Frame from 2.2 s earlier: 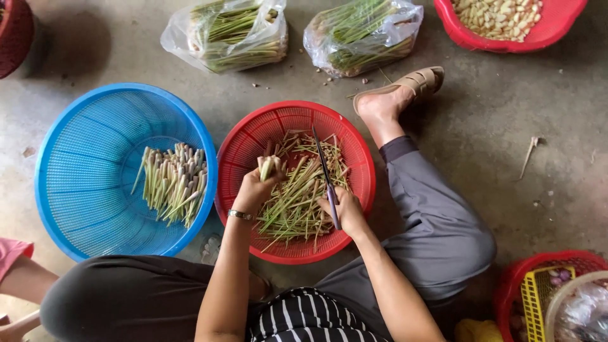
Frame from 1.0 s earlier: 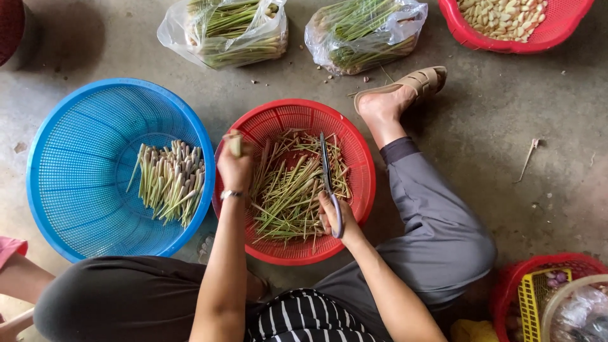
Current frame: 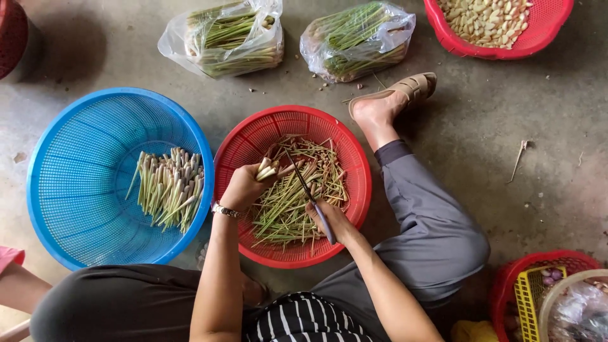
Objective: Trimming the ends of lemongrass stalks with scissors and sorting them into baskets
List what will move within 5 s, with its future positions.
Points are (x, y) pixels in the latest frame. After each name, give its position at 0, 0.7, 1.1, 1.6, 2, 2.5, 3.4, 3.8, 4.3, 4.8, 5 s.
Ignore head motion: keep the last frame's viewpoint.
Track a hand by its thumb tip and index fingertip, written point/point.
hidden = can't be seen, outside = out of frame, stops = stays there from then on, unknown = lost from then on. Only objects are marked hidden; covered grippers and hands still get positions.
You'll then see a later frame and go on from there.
purple-handled scissors: (310, 196) (320, 194) (334, 177) (327, 186) (303, 212) (334, 189) (316, 192) (315, 195) (302, 207) (303, 206) (307, 198)
bunch of short lemongrass stalks: (266, 171) (272, 175) (291, 188) (266, 172) (243, 171) (274, 161) (272, 170) (277, 172) (235, 164) (247, 171) (257, 172)
left hand: (279, 181)/(273, 178) (286, 191)/(279, 188) (308, 198)/(296, 203) (282, 180)/(278, 180) (250, 162)/(251, 159) (278, 173)/(277, 164) (290, 177)/(284, 170) (285, 179)/(281, 174) (236, 151)/(235, 145) (247, 159)/(248, 153) (261, 162)/(262, 156)
right hand: (307, 205)/(312, 217) (310, 202)/(319, 217) (315, 197)/(317, 200) (313, 201)/(319, 208) (310, 213)/(300, 235) (316, 199)/(324, 202) (312, 197)/(314, 214) (309, 200)/(320, 220) (306, 209)/(296, 230) (309, 208)/(299, 227) (305, 200)/(305, 222)

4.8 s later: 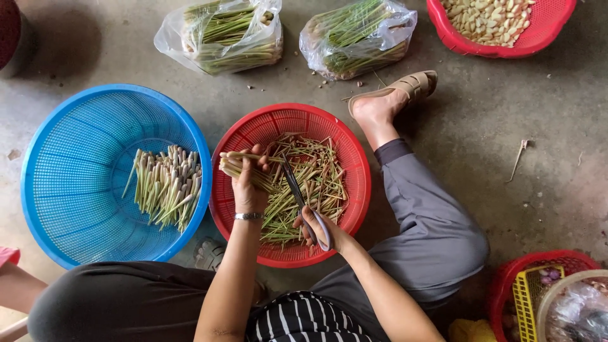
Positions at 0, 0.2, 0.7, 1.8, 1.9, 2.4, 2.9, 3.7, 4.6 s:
purple-handled scissors: (301, 204) (305, 196) (335, 181) (316, 195) (316, 194) (308, 204) (302, 204) (336, 175) (327, 190)
bunch of short lemongrass stalks: (244, 168) (255, 170) (281, 177) (283, 171) (281, 168) (234, 157) (231, 169) (285, 180) (259, 165)
left hand: (245, 156)/(246, 150) (259, 160)/(260, 154) (285, 189)/(282, 187) (284, 180)/(283, 173) (283, 177)/(279, 174) (249, 151)/(250, 149) (238, 154)/(237, 151) (288, 187)/(284, 183) (272, 176)/(263, 178)
right hand: (307, 205)/(297, 226) (303, 198)/(302, 220) (322, 183)/(327, 204) (307, 202)/(319, 217) (306, 203)/(319, 219) (313, 210)/(302, 235) (307, 209)/(297, 231) (321, 193)/(323, 194) (314, 195)/(320, 210)

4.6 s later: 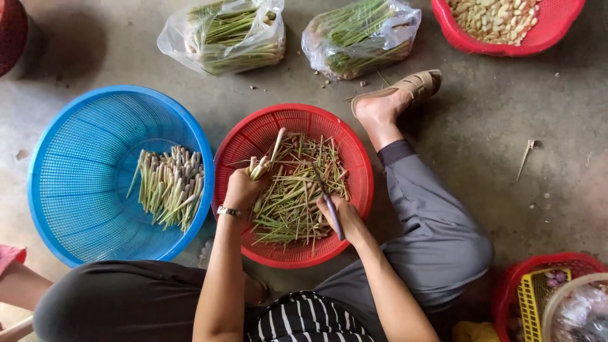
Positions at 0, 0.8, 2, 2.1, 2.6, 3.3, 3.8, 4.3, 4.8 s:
purple-handled scissors: (326, 195) (321, 195) (307, 197) (328, 192) (330, 192) (313, 200) (320, 199) (304, 200) (340, 183)
bunch of short lemongrass stalks: (257, 169) (269, 164) (247, 161) (262, 162) (283, 159) (270, 173) (251, 162) (249, 164) (284, 192)
left hand: (271, 180)/(262, 182) (283, 167)/(274, 160) (263, 154)/(263, 157) (275, 156)/(273, 154) (296, 170)/(287, 163) (293, 183)/(285, 181) (271, 160)/(267, 163) (268, 160)/(265, 164) (282, 200)/(280, 197)
right hand: (312, 199)/(319, 214) (310, 205)/(322, 213) (308, 203)/(306, 228) (322, 195)/(320, 219) (322, 194)/(327, 214) (309, 208)/(318, 223) (310, 209)/(318, 229) (309, 200)/(299, 233) (331, 187)/(327, 208)

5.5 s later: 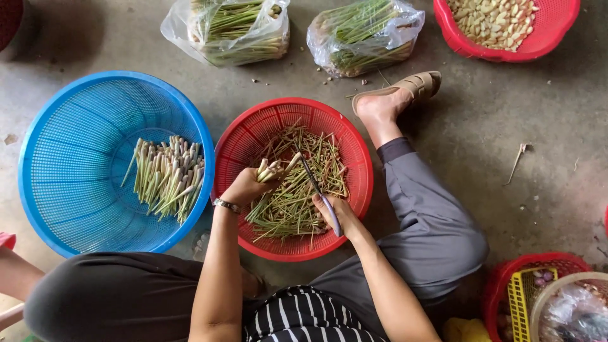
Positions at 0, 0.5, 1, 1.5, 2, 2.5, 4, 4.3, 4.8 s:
purple-handled scissors: (318, 191) (319, 190) (300, 195) (304, 198) (363, 177) (360, 183) (365, 173) (387, 185) (436, 254)
bunch of short lemongrass stalks: (268, 172) (263, 156) (243, 150) (247, 154) (290, 173) (293, 169) (162, 157) (170, 153) hidden
left hand: (279, 187)/(272, 185) (279, 166)/(273, 164) (264, 145)/(255, 155) (261, 146)/(257, 151) (291, 183)/(282, 180) (297, 176)/(293, 173) (172, 165)/(157, 161) (197, 152)/(152, 150) (315, 186)/(302, 177)
right hand: (315, 194)/(318, 213) (312, 198)/(318, 217) (305, 197)/(296, 225) (313, 197)/(295, 227) (356, 178)/(345, 204) (353, 186)/(349, 209) (377, 178)/(349, 201) (402, 191)/(364, 206) (433, 278)/(405, 278)

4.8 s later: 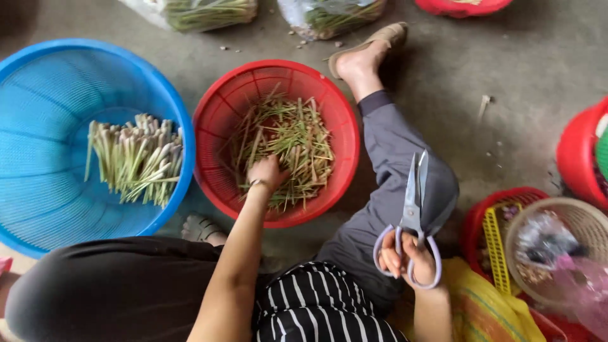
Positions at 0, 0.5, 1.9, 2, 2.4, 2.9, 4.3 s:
purple-handled scissors: (411, 219) (375, 190) (311, 182) (312, 181) (308, 188) (315, 192) (389, 210)
single lemongrass stalk: hidden hidden hidden hidden (279, 162) (239, 116) hidden
left hand: (287, 172)/(273, 164) (272, 160)/(274, 149) (285, 142)/(255, 110) (289, 151)/(276, 115) (281, 168)/(283, 167) (244, 120)/(251, 114) (320, 149)/(291, 129)
right hand: (411, 241)/(386, 245) (373, 197)/(358, 209) (314, 191)/(308, 210) (315, 189)/(311, 211) (304, 198)/(314, 219) (326, 196)/(302, 222) (379, 221)/(391, 232)

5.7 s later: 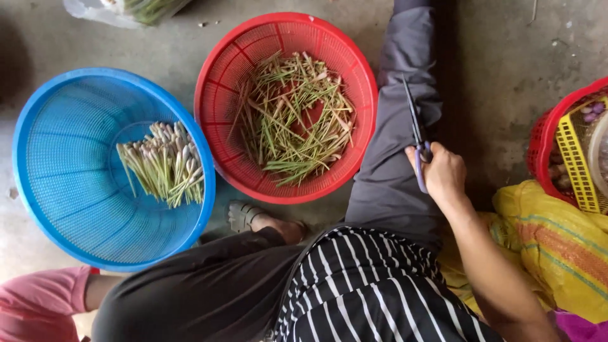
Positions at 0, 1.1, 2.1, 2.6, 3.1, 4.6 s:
purple-handled scissors: (419, 141) (335, 139) hidden hidden hidden (337, 154)
blue plastic basket: (114, 169) (114, 169) (12, 215) (19, 192) stops
open clear plastic bag of lemongrass: (128, 10) (128, 10) outside (176, 110) (128, 188) (156, 197)
left hand: (253, 184)/(250, 154) (178, 196)/(139, 157) (115, 180)/(62, 165) (163, 140)/(141, 111) (160, 228)/(128, 221) (108, 204)/(113, 193)
right hand: (412, 151)/(427, 161) (324, 142)/(335, 129) (187, 47)/(185, 53) (225, 167)/(228, 170) (158, 145)/(155, 130) (347, 155)/(351, 144)

